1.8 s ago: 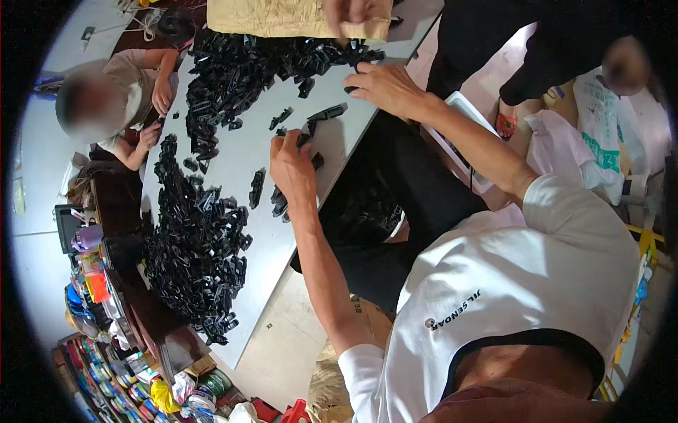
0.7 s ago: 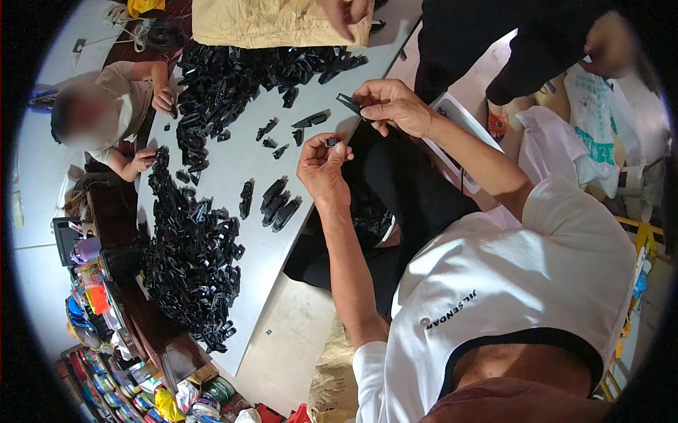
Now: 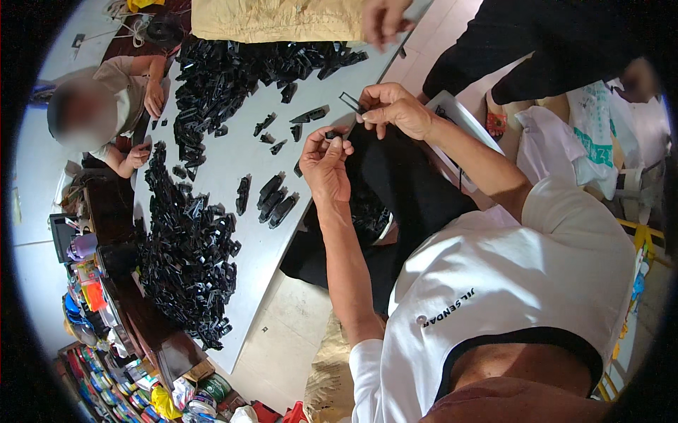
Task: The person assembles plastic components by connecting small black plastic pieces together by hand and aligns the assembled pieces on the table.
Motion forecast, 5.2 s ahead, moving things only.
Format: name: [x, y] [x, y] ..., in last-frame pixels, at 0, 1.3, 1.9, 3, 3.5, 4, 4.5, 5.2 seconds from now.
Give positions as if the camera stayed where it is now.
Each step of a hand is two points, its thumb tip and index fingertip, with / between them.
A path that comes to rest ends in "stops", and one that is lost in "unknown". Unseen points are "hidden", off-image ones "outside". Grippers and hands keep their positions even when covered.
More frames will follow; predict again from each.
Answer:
long black plastic frame piece: [355, 104] [349, 109] [350, 106] [345, 103] [339, 121] [337, 124] stops
right hand: [362, 117]/[357, 114] [344, 122]/[348, 110] [341, 116]/[342, 114] [347, 101]/[339, 114] [348, 124]/[351, 111] [349, 124]/[350, 112] [350, 116]/[351, 108] [352, 115]/[349, 109]

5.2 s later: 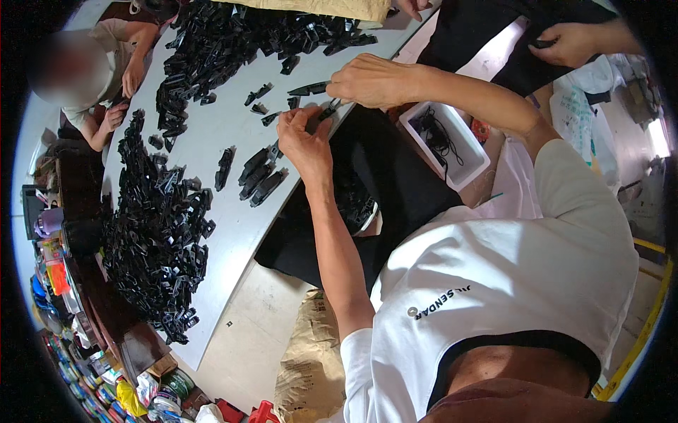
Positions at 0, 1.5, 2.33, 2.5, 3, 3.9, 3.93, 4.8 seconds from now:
long black plastic frame piece: [333, 106] [332, 107] [365, 75] [367, 86] [360, 115] [334, 99] [334, 99] [323, 103]
small black plastic insert: [318, 119] [318, 121] [327, 111] [329, 108] [343, 116] [311, 115] stops
left hand: [326, 124]/[316, 110] [328, 120]/[320, 110] [326, 114]/[321, 110] [328, 114]/[326, 108] [347, 124]/[343, 117] [318, 120]/[313, 102] [317, 121]/[311, 102] [311, 129]/[303, 117]
right hand: [352, 96]/[350, 90] [347, 97]/[344, 91] [364, 85]/[359, 74] [361, 102]/[360, 95] [352, 124]/[348, 111] [340, 109]/[336, 96] [340, 108]/[337, 96] [333, 103]/[334, 91]

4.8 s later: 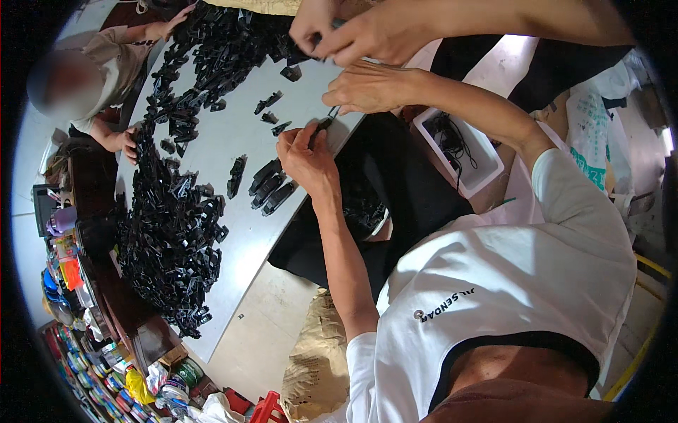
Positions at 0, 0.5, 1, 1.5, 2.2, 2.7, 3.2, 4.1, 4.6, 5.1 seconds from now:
long black plastic frame piece: [334, 111] [331, 116] [333, 115] [335, 111] [346, 101] [350, 102] [339, 108] [331, 117] [319, 123] [341, 106]
right hand: [344, 111]/[345, 99] [343, 113]/[344, 103] [346, 110]/[345, 100] [347, 104]/[348, 96] [359, 107]/[346, 95] [359, 105]/[355, 93] [350, 110]/[349, 98] [350, 102]/[345, 96] [343, 111]/[341, 102] [356, 102]/[354, 91]

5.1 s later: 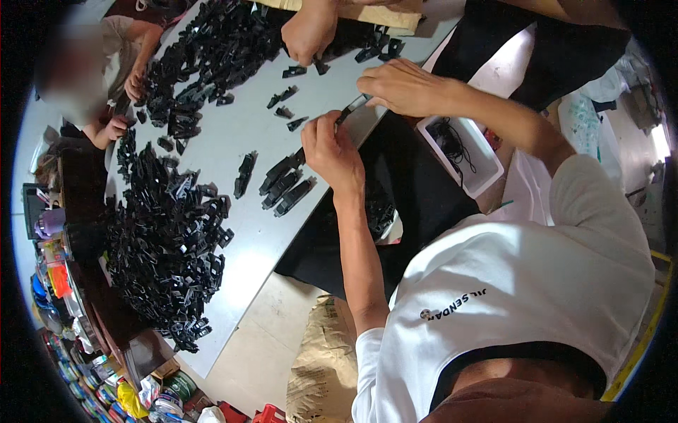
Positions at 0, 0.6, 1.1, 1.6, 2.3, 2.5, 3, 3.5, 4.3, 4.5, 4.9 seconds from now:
long black plastic frame piece: [357, 104] [350, 128] [352, 125] [370, 147] [385, 167] [388, 168] [374, 154] [360, 129] [279, 169] [275, 173] [270, 174]
left hand: [341, 126]/[330, 112] [331, 132]/[353, 110] [346, 125]/[359, 110] [341, 140]/[369, 135] [351, 141]/[393, 147] [360, 140]/[401, 150] [349, 142]/[384, 133] [336, 126]/[345, 109] [308, 196]/[255, 180] [290, 190]/[252, 176] [242, 185]/[226, 174]
right hand: [372, 101]/[371, 89] [361, 133]/[355, 119] [361, 132]/[355, 112] [371, 122]/[357, 111] [379, 150]/[378, 139] [387, 151]/[385, 140] [398, 109]/[364, 113] [345, 102]/[346, 107] [308, 163]/[292, 152] [310, 161]/[301, 148] [290, 170]/[284, 154]

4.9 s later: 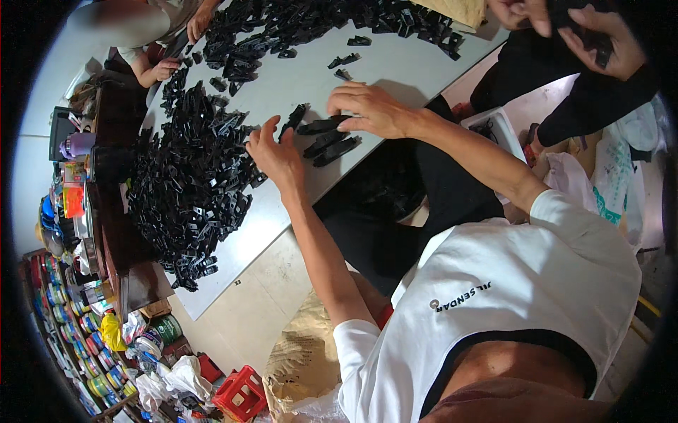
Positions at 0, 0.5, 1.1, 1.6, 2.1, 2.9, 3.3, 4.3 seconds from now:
bunch of assembled black plastic clips: [331, 146] [334, 147] [361, 172] hidden hidden hidden hidden hidden
long black plastic clip: [293, 121] [305, 127] [330, 137] [348, 141] [343, 139] [337, 143] [358, 161] hidden
left hand: [289, 134]/[276, 119] [305, 137]/[298, 126] [326, 150]/[319, 138] [332, 152]/[328, 139] [339, 153]/[330, 138] [346, 149]/[335, 136] [369, 163]/[359, 148] [318, 145]/[313, 135]
right hand: [340, 127]/[338, 111] [340, 140]/[332, 127] [376, 185]/[367, 171] [368, 153]/[364, 132] [365, 133]/[360, 119] [358, 141]/[358, 128] [356, 94]/[352, 81] [357, 106]/[352, 98]

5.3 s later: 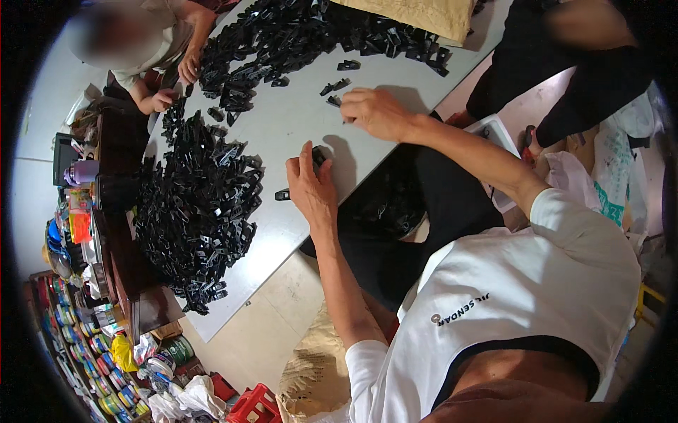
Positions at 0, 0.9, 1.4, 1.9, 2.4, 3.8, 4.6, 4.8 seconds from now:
short black plastic piece: [318, 158] [319, 153] [320, 158] [315, 162] [316, 168] [324, 171] [329, 166] [327, 166]
handful of small black plastic pieces: hidden hidden [277, 67] [303, 111] [310, 111] stops
left hand: [325, 163]/[309, 148] [300, 183]/[290, 172] [333, 178]/[328, 157] [326, 178]/[323, 164] [310, 186]/[302, 169] [315, 183]/[321, 159] [331, 176]/[319, 163] [330, 176]/[318, 163]
right hand: [354, 118]/[354, 117] [344, 116]/[334, 112] [259, 86]/[251, 71] [283, 134]/[269, 129] [283, 150]/[283, 140] [343, 154]/[342, 137] [355, 148]/[343, 130] [358, 149]/[346, 132]

